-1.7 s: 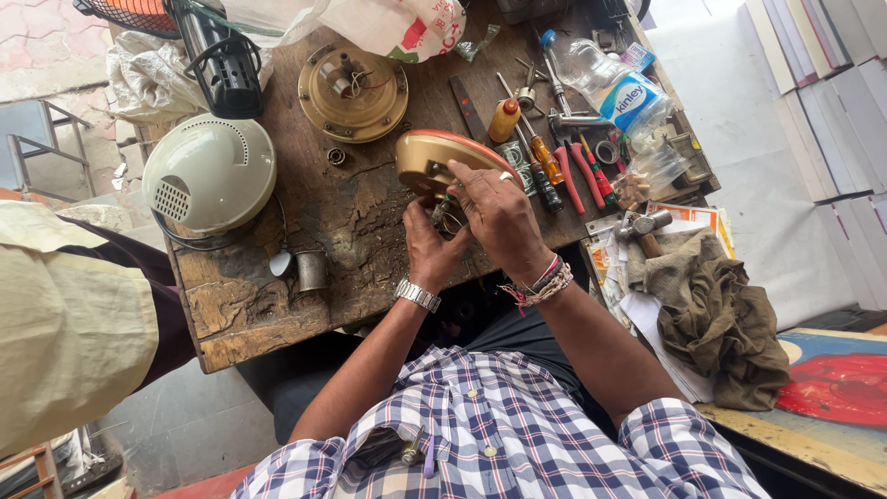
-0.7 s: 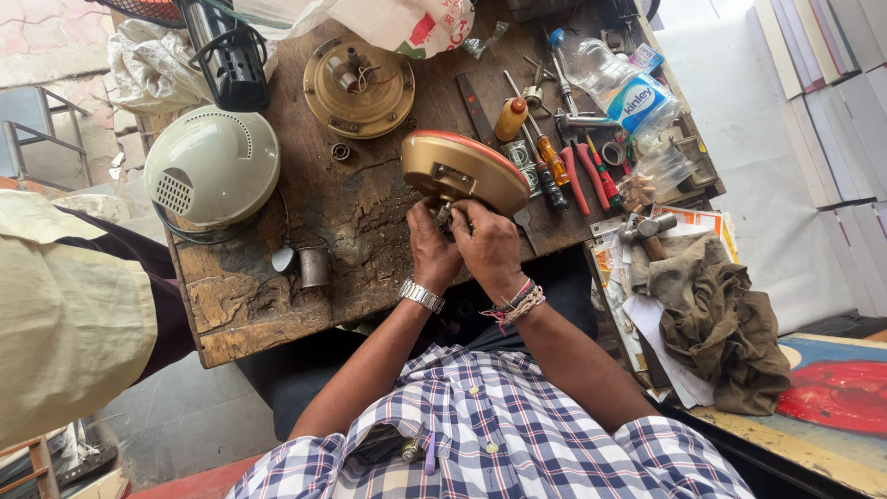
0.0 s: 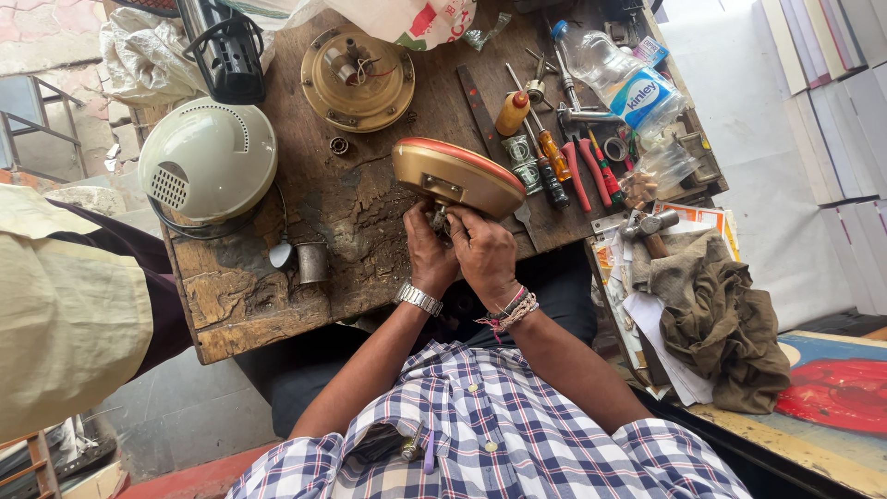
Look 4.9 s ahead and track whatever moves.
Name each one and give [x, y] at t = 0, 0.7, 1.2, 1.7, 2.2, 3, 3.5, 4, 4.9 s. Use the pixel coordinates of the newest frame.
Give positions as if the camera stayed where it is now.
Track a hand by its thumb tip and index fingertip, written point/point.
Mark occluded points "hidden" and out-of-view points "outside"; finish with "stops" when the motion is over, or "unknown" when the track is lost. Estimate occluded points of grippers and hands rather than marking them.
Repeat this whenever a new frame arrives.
gold ceiling fan motor with red rim: [457, 179] [458, 177] [458, 176] [455, 174] [456, 171] [454, 161] stops
small green-handled screwdriver: [463, 229] [461, 229] [469, 232] [498, 206] [466, 207] [465, 190] [465, 188] [466, 187] [462, 182]
right hand: [449, 218]/[452, 210] [444, 218]/[446, 210] [456, 228]/[456, 212] [494, 211]/[504, 177] [467, 212]/[471, 191] [475, 192]/[479, 171] [475, 190]/[477, 170] [477, 189]/[479, 167] [467, 183]/[469, 162]

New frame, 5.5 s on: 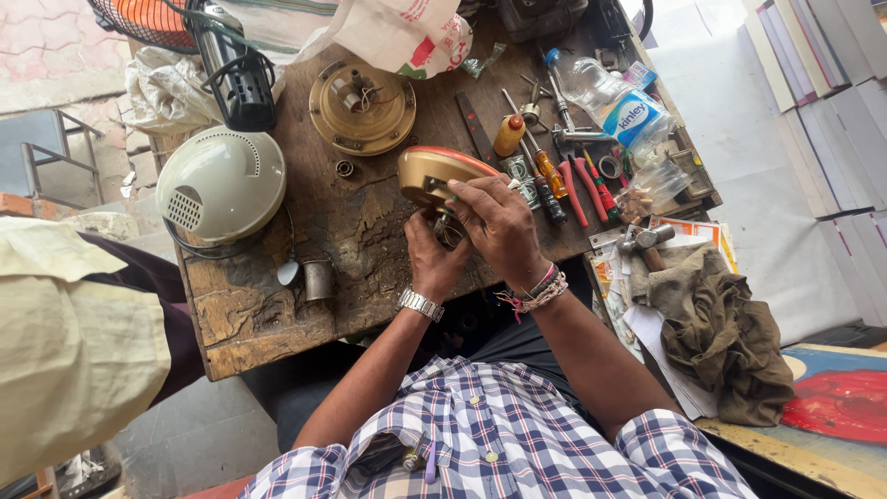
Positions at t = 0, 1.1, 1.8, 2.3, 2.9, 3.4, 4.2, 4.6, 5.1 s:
right hand: [449, 205]/[451, 181] [451, 210]/[450, 184] [452, 216]/[450, 189] [454, 212]/[453, 183] [453, 219]/[450, 190] [456, 223]/[447, 195] [456, 224]/[450, 192] [453, 226]/[446, 198] [452, 223]/[449, 201]

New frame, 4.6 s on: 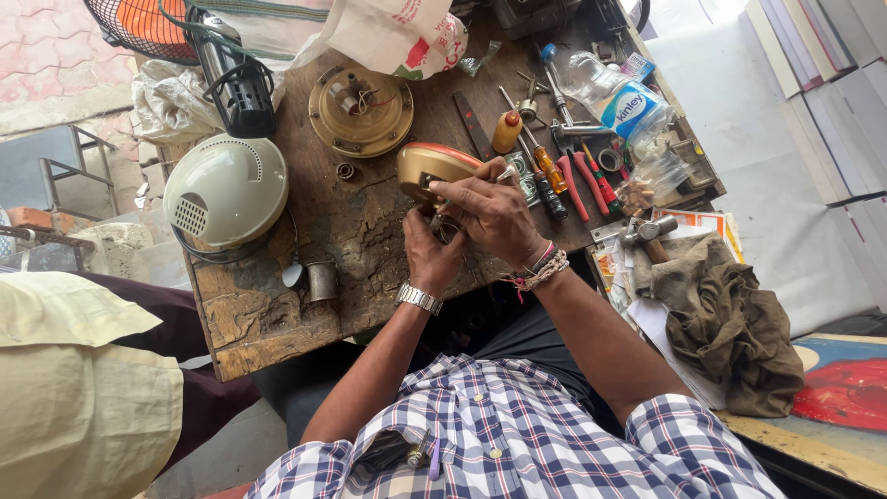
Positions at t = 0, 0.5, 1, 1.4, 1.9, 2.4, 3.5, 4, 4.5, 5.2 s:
gold ceiling fan motor with red rim: [449, 176] [450, 178] [453, 176] [459, 177] [444, 178] [438, 182] [444, 186] [444, 186] [444, 186] [442, 197]
small green-handled screwdriver: [450, 199] [453, 198] [456, 197] [507, 186] hidden hidden [548, 234] [584, 181] [582, 196] [582, 196]
left hand: [464, 230]/[428, 205] [466, 229]/[429, 205] [468, 228]/[431, 204] [467, 224]/[429, 198] [402, 176]/[405, 171] [447, 175]/[447, 145] [458, 302]/[448, 320] [467, 300]/[459, 311] [444, 216]/[426, 214] [445, 209]/[447, 218]
right hand: [442, 214]/[433, 186] [441, 211]/[437, 189] [444, 204]/[454, 180] [521, 158]/[518, 139] [464, 214]/[477, 188] [453, 231]/[452, 249] [539, 238]/[550, 227] [590, 190]/[603, 185] [507, 260]/[514, 254] [458, 235]/[461, 221]

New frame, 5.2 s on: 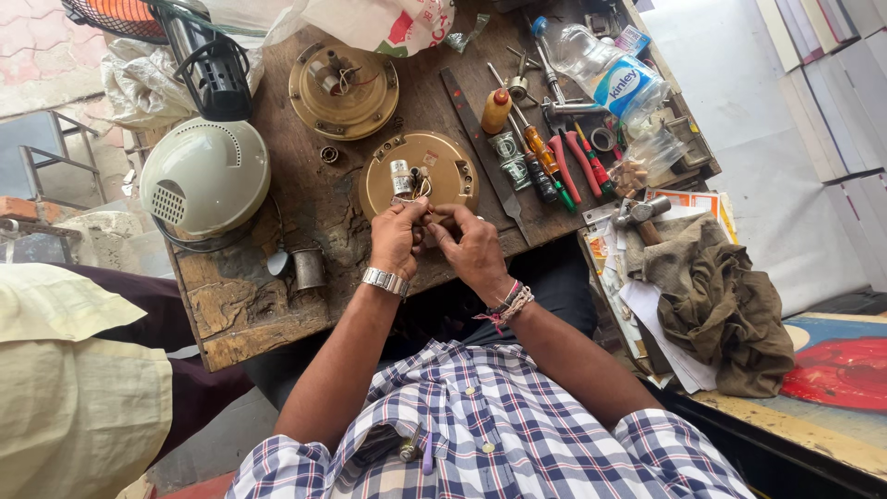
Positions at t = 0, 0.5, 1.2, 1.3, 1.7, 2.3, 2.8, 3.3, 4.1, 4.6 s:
left hand: [423, 200]/[425, 209] [431, 196]/[430, 182] [430, 203]/[429, 196] [426, 200]/[427, 195] [418, 200]/[420, 192] [423, 202]/[421, 196] [422, 196]/[420, 191] [423, 200]/[422, 195] stops
right hand: [434, 228]/[438, 213] [456, 213]/[453, 210] [436, 192]/[450, 194] [439, 189]/[449, 198] [442, 196]/[441, 188] [437, 193]/[440, 190] [450, 171]/[448, 181] [444, 190]/[443, 180] [448, 191]/[438, 177] [443, 199]/[439, 188]

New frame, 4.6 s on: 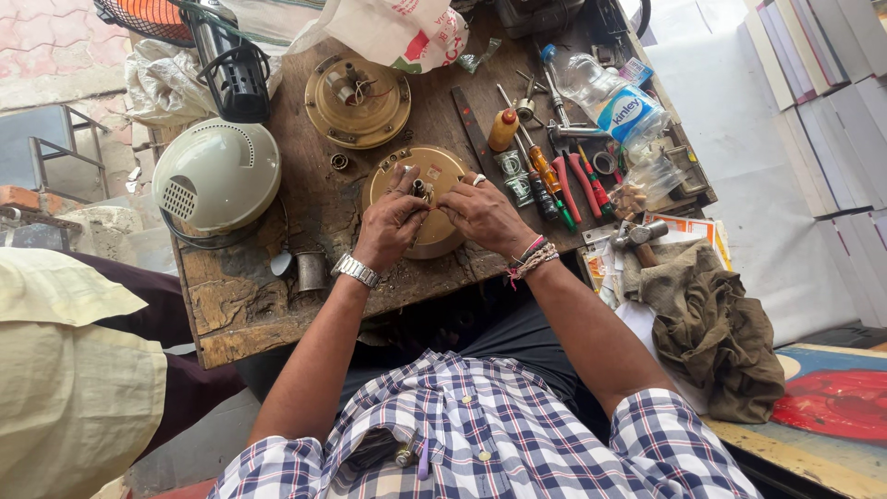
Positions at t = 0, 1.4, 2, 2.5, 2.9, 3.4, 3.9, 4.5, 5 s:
small green-handled screwdriver: [560, 205] [558, 191] [464, 206] [465, 203] [468, 205] [466, 199] [472, 201] [468, 208] [465, 205]
right hand: [444, 213]/[441, 202] [557, 197]/[561, 184] [475, 209]/[471, 207] [481, 199]/[474, 197] [486, 194]/[486, 188] [485, 190]/[486, 179] [476, 202]/[486, 180] stops

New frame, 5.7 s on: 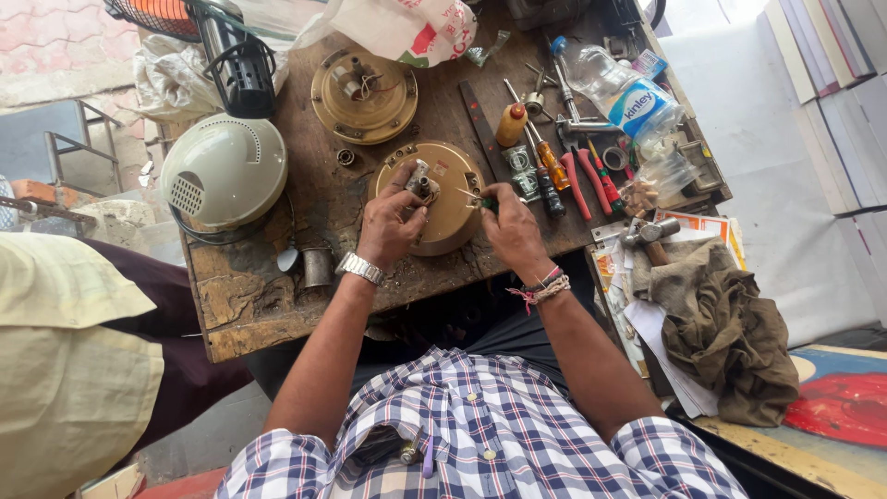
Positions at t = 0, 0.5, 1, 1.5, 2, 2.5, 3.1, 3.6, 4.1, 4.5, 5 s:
small green-handled screwdriver: [484, 201] [441, 226] [444, 216] [480, 222] [481, 229] [485, 222] [470, 205] [469, 202] [471, 208] [465, 205] [463, 204]
right hand: [477, 206]/[479, 192] [446, 211]/[438, 203] [447, 216]/[440, 198] [461, 221]/[463, 200] [461, 227]/[463, 211] [467, 225]/[472, 204] [462, 214]/[463, 196] [460, 214]/[465, 195] [460, 215]/[473, 197] [461, 208]/[466, 202] [459, 207]/[465, 202]

